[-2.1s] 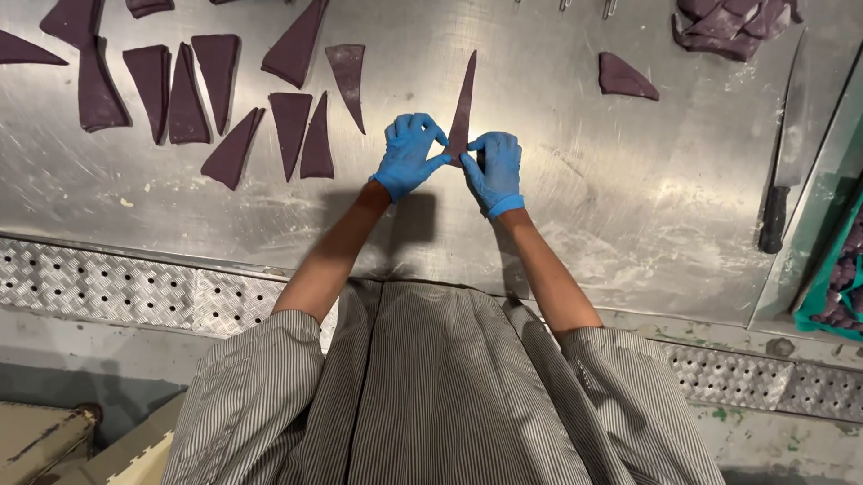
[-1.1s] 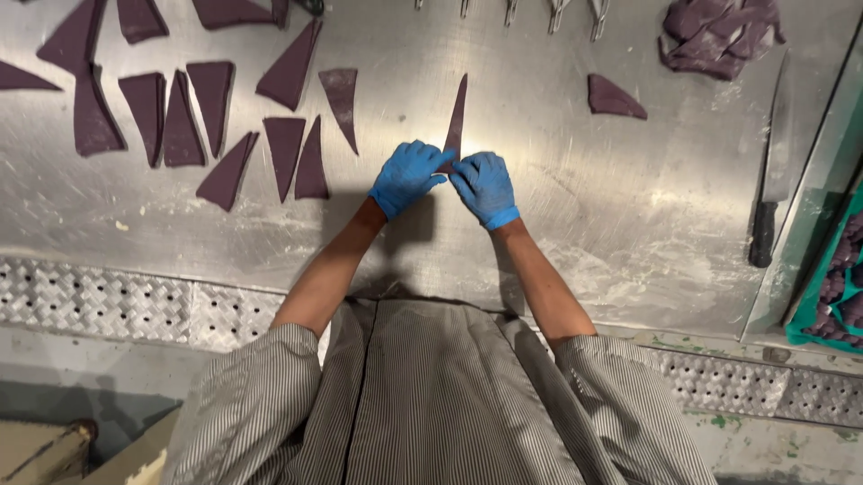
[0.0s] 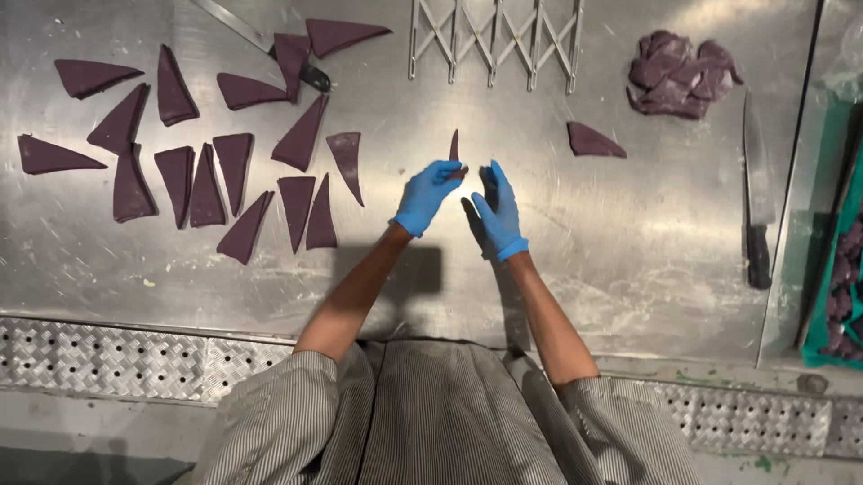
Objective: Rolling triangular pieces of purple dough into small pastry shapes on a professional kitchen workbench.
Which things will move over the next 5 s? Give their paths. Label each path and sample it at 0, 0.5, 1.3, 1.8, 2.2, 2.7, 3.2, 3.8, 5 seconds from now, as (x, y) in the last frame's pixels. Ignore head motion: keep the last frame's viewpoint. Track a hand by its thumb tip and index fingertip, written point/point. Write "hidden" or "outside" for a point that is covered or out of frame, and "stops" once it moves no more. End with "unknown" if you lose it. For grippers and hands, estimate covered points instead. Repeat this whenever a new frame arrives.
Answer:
purple dough triangle: (457, 170) (474, 192) (549, 242) (703, 339) (852, 401) outside outside outside hidden
left hand: (457, 179)/(459, 162) (460, 188)/(478, 181) (533, 240)/(547, 230) (698, 342)/(706, 335) (843, 396)/(843, 385) outside outside outside/(856, 213) (566, 405)/(552, 384)
right hand: (470, 195)/(487, 165) (484, 198)/(486, 157) (561, 251)/(573, 215) (722, 352)/(738, 322) outside outside outside outside (713, 196)/(711, 193)

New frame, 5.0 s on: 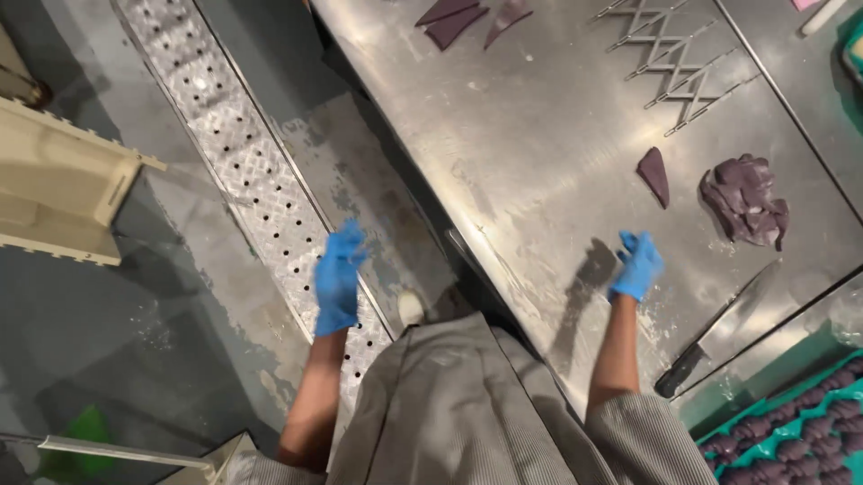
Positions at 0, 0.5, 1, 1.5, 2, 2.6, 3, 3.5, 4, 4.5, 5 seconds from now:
flour-dusted purple dough triangle: (507, 19) (507, 19) (490, 124) (470, 244) (489, 274) (497, 228) (486, 216) (494, 209) (494, 213) (494, 202) (489, 206)
left hand: (344, 246)/(353, 228) (133, 300)/(157, 273) (186, 209)/(180, 186) (439, 256)/(453, 265) (494, 272)/(509, 276) (468, 243)/(455, 241) (460, 277)/(481, 231) (462, 273)/(481, 231) (449, 256)/(477, 223) (458, 213)/(465, 207) (461, 204)/(455, 203)
right hand: (638, 241)/(640, 239) (481, 61)/(493, 41) (474, 63)/(478, 55) (482, 244)/(482, 244) (524, 286)/(491, 263) (522, 210)/(511, 203) (510, 199)/(499, 194) (533, 176)/(522, 172) (534, 195)/(545, 187) (480, 235)/(487, 230) (476, 233)/(483, 228)

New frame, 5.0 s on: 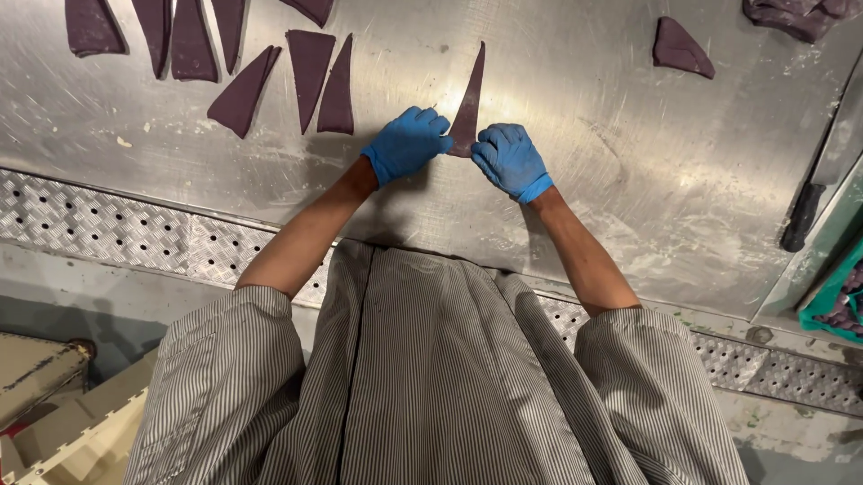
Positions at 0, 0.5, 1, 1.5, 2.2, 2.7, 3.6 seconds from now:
flour-dusted purple dough triangle: (467, 119) (468, 123) (465, 123) (469, 118) (469, 119) (470, 118) (465, 76)
left hand: (439, 141)/(431, 146) (453, 148)/(452, 127) (449, 163)/(447, 148) (455, 145)/(451, 130) (461, 149)/(464, 133) (465, 139)/(470, 114) (454, 79)/(462, 62)
right hand: (474, 157)/(476, 147) (476, 154)/(480, 143) (465, 164)/(473, 150) (466, 149)/(479, 138) (463, 154)/(470, 141) (466, 138)/(475, 121) (474, 89)/(495, 44)

